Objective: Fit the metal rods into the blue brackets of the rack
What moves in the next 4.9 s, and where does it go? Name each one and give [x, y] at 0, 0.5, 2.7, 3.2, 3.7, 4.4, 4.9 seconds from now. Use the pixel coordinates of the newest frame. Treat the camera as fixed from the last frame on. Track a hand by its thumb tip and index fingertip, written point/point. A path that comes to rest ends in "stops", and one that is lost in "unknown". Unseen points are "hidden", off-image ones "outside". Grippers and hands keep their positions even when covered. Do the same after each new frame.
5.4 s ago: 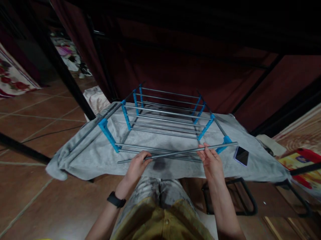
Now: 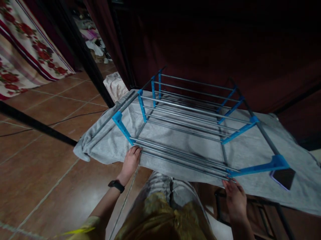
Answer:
right hand: [230, 182]/[233, 182] [228, 179]/[231, 181] [230, 177]/[233, 181] [233, 176]/[235, 181] [234, 175]/[235, 176] [234, 180]/[234, 182] [229, 181]/[225, 177]

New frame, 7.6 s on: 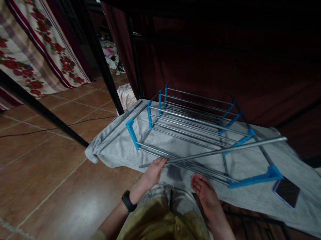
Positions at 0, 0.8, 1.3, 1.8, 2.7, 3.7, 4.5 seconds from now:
silver metal rod: [201, 155] [186, 170] [186, 171] [185, 171] [185, 166] [186, 163] [184, 167]
left hand: [160, 168]/[170, 161] [158, 168]/[168, 163] [160, 169]/[169, 164] [161, 168]/[170, 165] [159, 165]/[162, 162] [164, 164]/[164, 159] [170, 171]/[171, 167]
right hand: [198, 179]/[196, 176] [214, 180]/[212, 176] [212, 181]/[212, 179] [211, 181]/[212, 180] [223, 173]/[221, 172] [229, 171]/[227, 170] [227, 167]/[222, 164]

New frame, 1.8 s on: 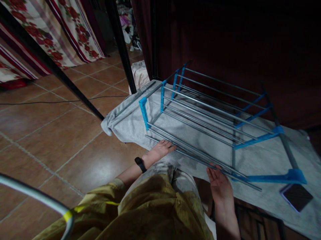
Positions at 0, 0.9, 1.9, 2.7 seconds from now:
silver metal rod: [192, 157] [193, 152] [195, 149] [192, 152]
left hand: [168, 150]/[176, 149] [166, 146]/[169, 144] [171, 146]/[172, 142] [177, 153]/[178, 150]
right hand: [217, 170]/[218, 169] [232, 165]/[230, 163] [240, 164]/[237, 163] [240, 160]/[234, 156]

